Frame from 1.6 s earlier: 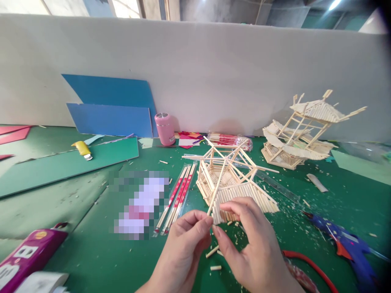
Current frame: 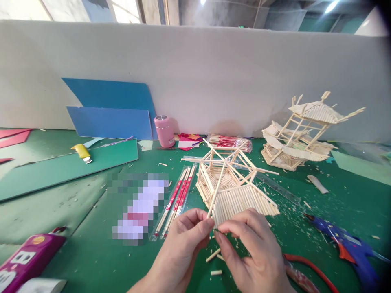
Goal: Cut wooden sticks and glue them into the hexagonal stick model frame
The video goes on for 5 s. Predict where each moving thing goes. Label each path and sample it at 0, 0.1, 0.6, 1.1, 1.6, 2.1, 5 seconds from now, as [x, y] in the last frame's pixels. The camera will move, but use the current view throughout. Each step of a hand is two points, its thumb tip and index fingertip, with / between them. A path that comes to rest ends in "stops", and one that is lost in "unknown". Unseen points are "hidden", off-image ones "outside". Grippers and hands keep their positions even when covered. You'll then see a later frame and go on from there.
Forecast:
left hand: [216, 219]/[211, 227] [215, 218]/[211, 226] [217, 219]/[210, 227] [213, 218]/[209, 228] [216, 219]/[211, 227] [216, 216]/[209, 228] [204, 244]/[201, 252]
right hand: [225, 234]/[221, 233] [225, 234]/[221, 233] [225, 234]/[223, 230] [226, 235]/[223, 229] [225, 235]/[223, 230] [226, 234]/[223, 229] [313, 268]/[314, 256]

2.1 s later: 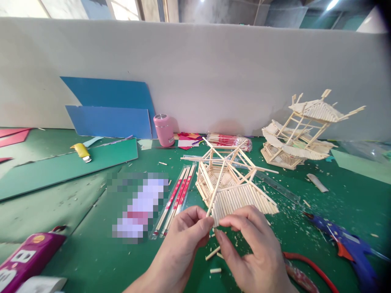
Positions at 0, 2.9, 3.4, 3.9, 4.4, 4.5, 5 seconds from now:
tiny wooden stick piece: hidden hidden hidden hidden hidden [233, 251] [222, 272]
left hand: [216, 215]/[208, 227] [203, 242]/[201, 250] [203, 240]/[201, 247] [224, 232]/[227, 237] [226, 238]/[229, 248] [228, 251]/[231, 261] [225, 272]/[223, 288]
right hand: [225, 232]/[222, 227] [311, 266]/[313, 254] [284, 265]/[283, 259] [265, 264]/[263, 258] [265, 264]/[262, 257] [260, 267]/[256, 258] [229, 285]/[220, 270]

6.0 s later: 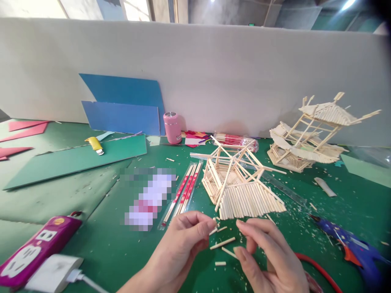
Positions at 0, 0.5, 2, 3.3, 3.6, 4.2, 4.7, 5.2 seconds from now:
tiny wooden stick piece: [216, 221] [218, 215] stops
left hand: [217, 222]/[213, 232] [221, 214]/[215, 225] [220, 212]/[217, 222] stops
right hand: [242, 247]/[238, 223] [239, 239]/[235, 219] [225, 221]/[222, 208] [227, 223]/[224, 207] [227, 223]/[224, 207] [227, 223]/[225, 207] [240, 232]/[239, 213] [278, 247]/[275, 233]

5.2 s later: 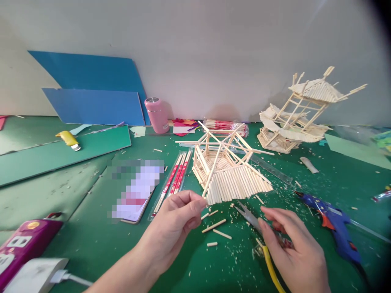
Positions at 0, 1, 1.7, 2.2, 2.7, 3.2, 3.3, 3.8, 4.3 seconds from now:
tiny wooden stick piece: hidden hidden hidden [216, 244] [204, 209] [205, 202] [205, 202] [205, 216] [208, 222]
left hand: [207, 198]/[202, 210] [208, 205]/[213, 215] [221, 228]/[221, 237] [216, 235]/[217, 245] [204, 207]/[203, 217] [205, 200]/[205, 209] [205, 199]/[204, 209] [202, 213]/[202, 223] [205, 221]/[205, 230]
right hand: [264, 225]/[262, 213] [268, 221]/[265, 211] [253, 235]/[247, 224] [225, 246]/[214, 238] [230, 221]/[222, 205] [224, 212]/[217, 200] [224, 212]/[217, 200] [289, 197]/[290, 194] [253, 195]/[256, 203]

